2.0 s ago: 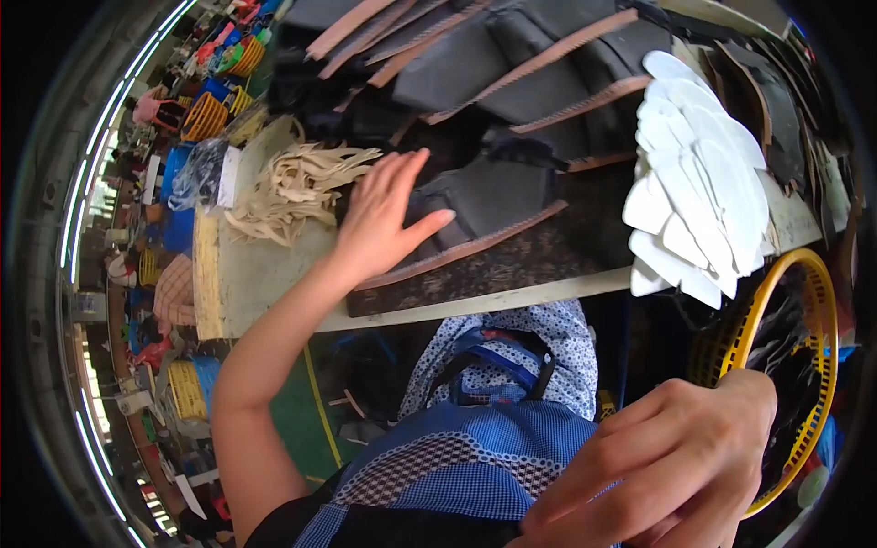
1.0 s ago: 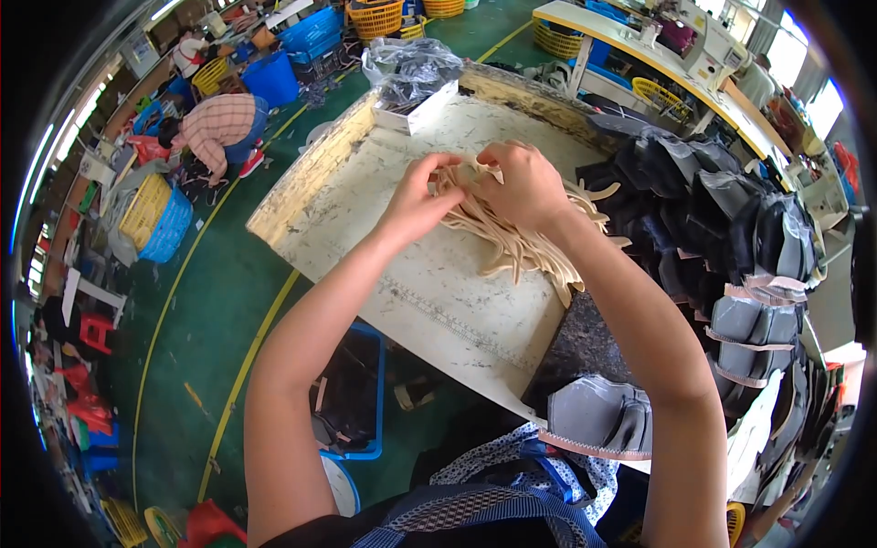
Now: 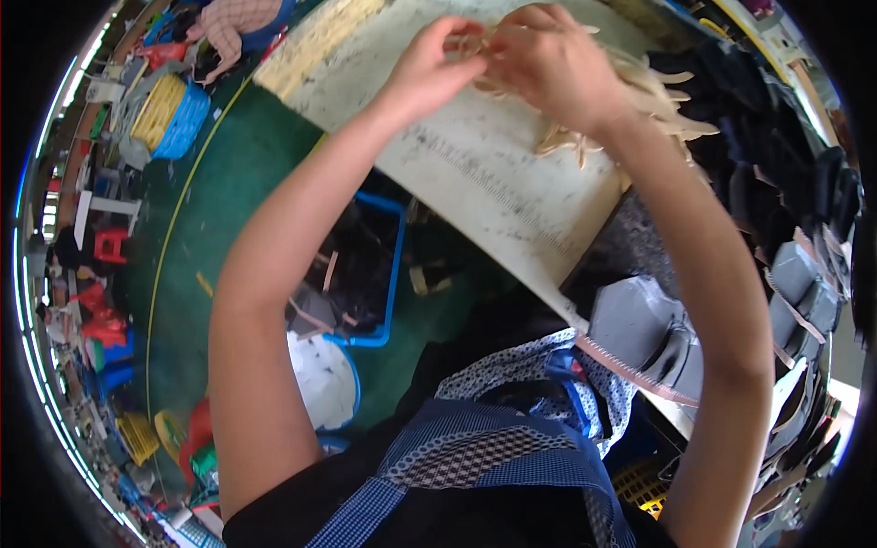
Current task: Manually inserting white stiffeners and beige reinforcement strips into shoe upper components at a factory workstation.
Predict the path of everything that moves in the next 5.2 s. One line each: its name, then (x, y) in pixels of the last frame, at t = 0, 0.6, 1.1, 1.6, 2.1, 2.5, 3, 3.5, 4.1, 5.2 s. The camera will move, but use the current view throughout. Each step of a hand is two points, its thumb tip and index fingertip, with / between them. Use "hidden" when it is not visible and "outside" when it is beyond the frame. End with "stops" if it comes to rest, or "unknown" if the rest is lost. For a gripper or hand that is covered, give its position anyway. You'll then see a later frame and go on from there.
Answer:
dark grey shoe upper with brown trim and navy lining: (658, 342) (658, 342) (658, 342) (659, 354) (633, 357) (642, 359) (652, 363) (659, 368) (655, 370) (666, 351)
beige reinforcement strip: hidden (637, 117) (674, 426) (719, 415) (651, 316) (660, 322) (674, 327) (681, 333) (684, 341) (691, 333)
left hand: (487, 63)/(482, 29) (450, 84)/(465, 41) (655, 439)/(652, 424) (594, 402)/(637, 376) (587, 349)/(610, 349) (593, 343)/(614, 335) (607, 355)/(616, 343) (621, 356)/(673, 350) (613, 352)/(666, 342) (713, 413)/(748, 410)
right hand: (490, 63)/(494, 39) (634, 31)/(631, 52) (659, 442)/(682, 402) (719, 422)/(709, 425) (648, 328)/(643, 330) (673, 352)/(673, 354) (689, 354)/(689, 357) (681, 350)/(690, 356) (692, 360)/(708, 362) (744, 411)/(757, 409)

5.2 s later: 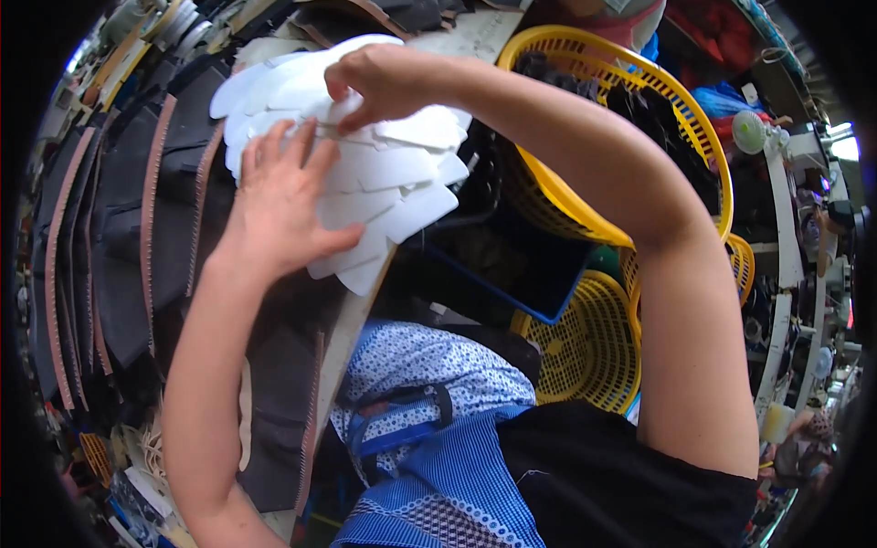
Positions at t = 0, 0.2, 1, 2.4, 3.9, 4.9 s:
dark grey shoe upper with brown trim and navy lining: (278, 411) (278, 411) (278, 411) (270, 419) (301, 418) (312, 427)
beige reinforcement strip: (245, 411) (245, 411) (245, 411) (238, 415) (264, 418) hidden
white stiffener: hidden hidden (376, 431) (258, 415) (308, 439) hidden
left hand: (343, 224)/(322, 147) (325, 207)/(310, 135) (364, 468)/(352, 467) (285, 433)/(234, 416) (249, 378)/(231, 384) (307, 433)/(292, 429)
right hand: (342, 130)/(339, 98) (333, 109)/(343, 98) (384, 366)/(346, 314) (279, 413)/(236, 407) (343, 431)/(305, 423) (323, 413)/(267, 398)

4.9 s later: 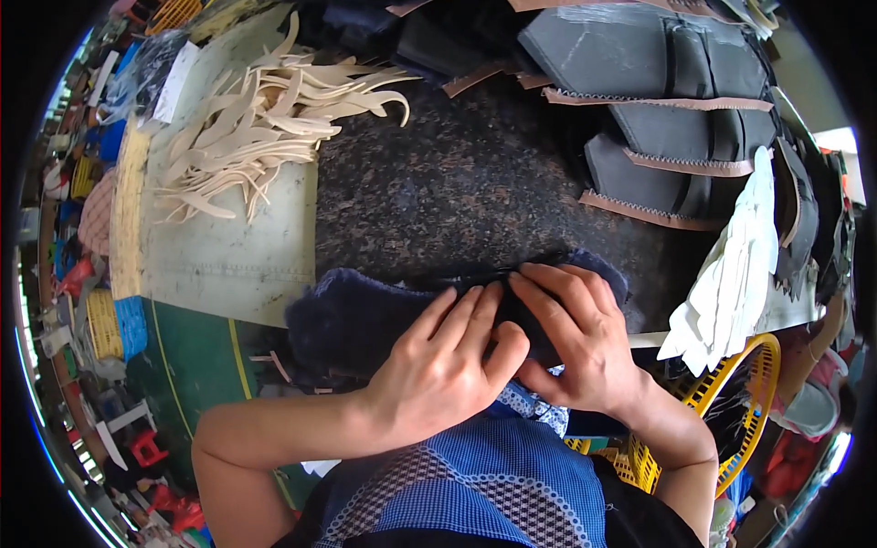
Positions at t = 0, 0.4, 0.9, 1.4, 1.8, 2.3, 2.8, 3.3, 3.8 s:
dark grey shoe upper with brown trim and navy lining: (466, 322) (477, 327) (462, 318) (468, 318) (443, 341) (442, 384) (464, 382) stops
dark grey shoe upper with brown trim and navy lining: hidden hidden hidden hidden hidden hidden (434, 325) (331, 373) (331, 373)
beige reinforcement strip: hidden hidden hidden hidden hidden hidden hidden (180, 165) (152, 96)
left hand: (493, 346)/(492, 328) (438, 326)/(449, 289) (393, 325)/(403, 284) (327, 287)/(382, 285) (364, 264)/(387, 258) unknown
right hand: (526, 354)/(518, 283) (541, 339)/(501, 298) (461, 343)/(431, 284) (456, 362)/(418, 310) (513, 386)/(480, 365) (516, 411)/(504, 374) (487, 324)/(510, 333) (195, 161)/(191, 154) (167, 57)/(167, 86)

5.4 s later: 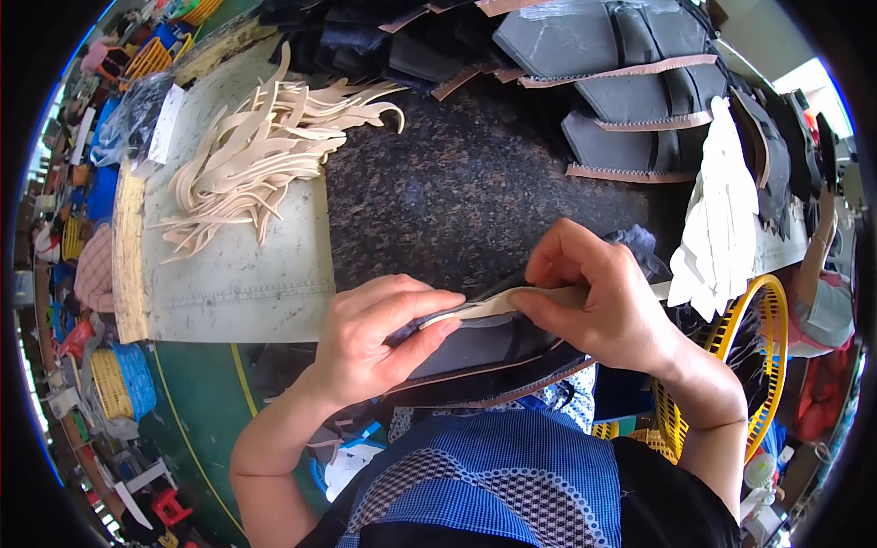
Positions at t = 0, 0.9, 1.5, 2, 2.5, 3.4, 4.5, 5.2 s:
dark grey shoe upper with brown trim and navy lining: (493, 336) (500, 341) (516, 306) (451, 251) stops
beige reinforcement strip: (496, 303) (488, 306) (514, 275) (449, 208) stops
white stiffener: hidden hidden hidden (746, 222) (763, 222) (515, 405) (489, 349) (458, 266)
left hand: (453, 323)/(455, 299) (493, 318)/(491, 282) (476, 302)/(503, 258) (616, 288)/(656, 253) (682, 294)/(710, 240) (462, 408)/(440, 407) (404, 356)/(406, 354) (390, 276)/(356, 264)
right hand: (518, 305)/(539, 286) (514, 305)/(515, 282) (554, 262)/(556, 235) (743, 216)/(746, 209) (785, 221)/(777, 223) (575, 378)/(563, 384) (573, 291)/(568, 308) (519, 237)/(552, 226)

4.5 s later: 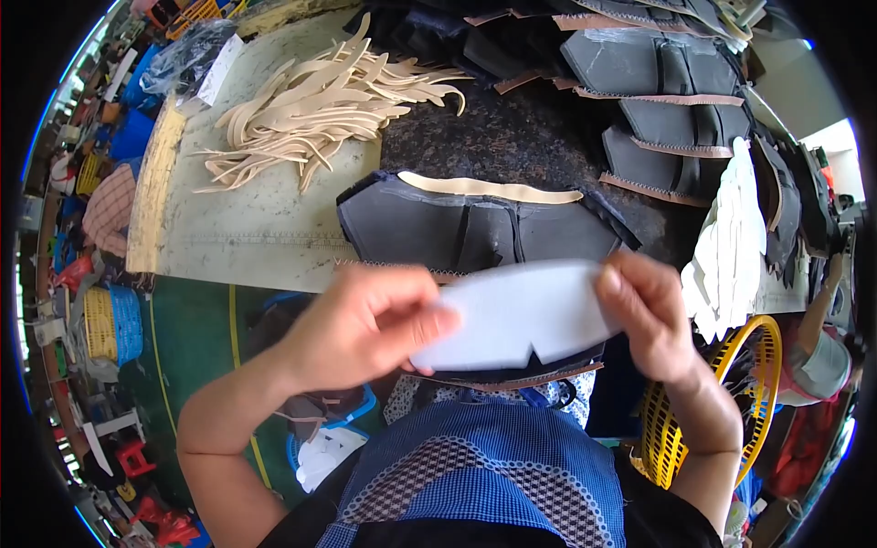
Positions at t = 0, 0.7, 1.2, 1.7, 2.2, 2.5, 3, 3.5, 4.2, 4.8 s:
dark grey shoe upper with brown trim and navy lining: (486, 230) (492, 233) (455, 213) (459, 214) (497, 179) (509, 257) (512, 269) (494, 294) (494, 285) (481, 287)
beige reinforcement strip: (489, 189) (492, 193) (494, 188) (496, 183) (496, 131) (531, 224) (553, 220) hidden hidden hidden
white stiffener: (521, 314) (493, 245) hidden hidden hidden (495, 280) (514, 284) (501, 290) (483, 298) hidden
left hand: (447, 301)/(440, 308) (427, 243)/(398, 225) (475, 214)/(476, 195) (503, 222)/(500, 212) (489, 245)/(499, 224) (509, 206)/(501, 172) (534, 208)/(519, 185) (539, 300)/(535, 289) (418, 252)/(429, 222) (365, 264)/(410, 257)
right hand: (601, 274)/(592, 294) (552, 230)/(583, 226) (553, 209)/(533, 170) (540, 225)/(530, 201) (564, 242)/(546, 209) (523, 311)/(522, 283) (550, 322)/(569, 258) (601, 301)/(591, 231) (549, 288)/(519, 250) (579, 311)/(551, 263)

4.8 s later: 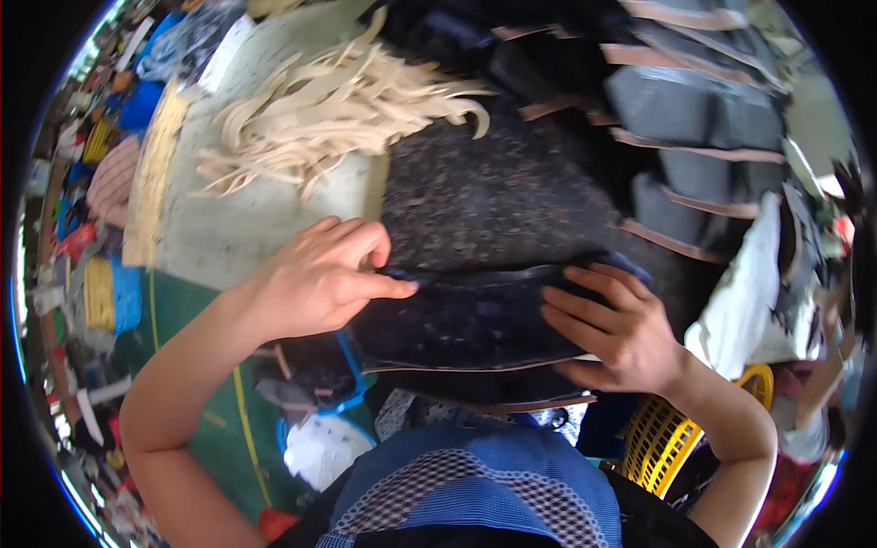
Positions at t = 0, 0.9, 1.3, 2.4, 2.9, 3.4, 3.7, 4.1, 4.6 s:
dark grey shoe upper with brown trim and navy lining: (480, 318) (475, 390) stops
dark grey shoe upper with brown trim and navy lining: hidden outside (521, 319) (504, 316) (504, 316) (504, 316) (504, 316) (504, 316) (519, 344)
beige reinforcement strip: hidden hidden hidden hidden (247, 173) (263, 169) (317, 109) (392, 255) (596, 344)
right hand: (574, 357)/(553, 308) (583, 385)/(585, 356) (546, 388)/(529, 364) (267, 130)/(263, 115) (252, 176)/(267, 162) (271, 166)/(283, 168) (316, 135)/(320, 126) (388, 255)/(396, 257) (619, 352)/(618, 347)

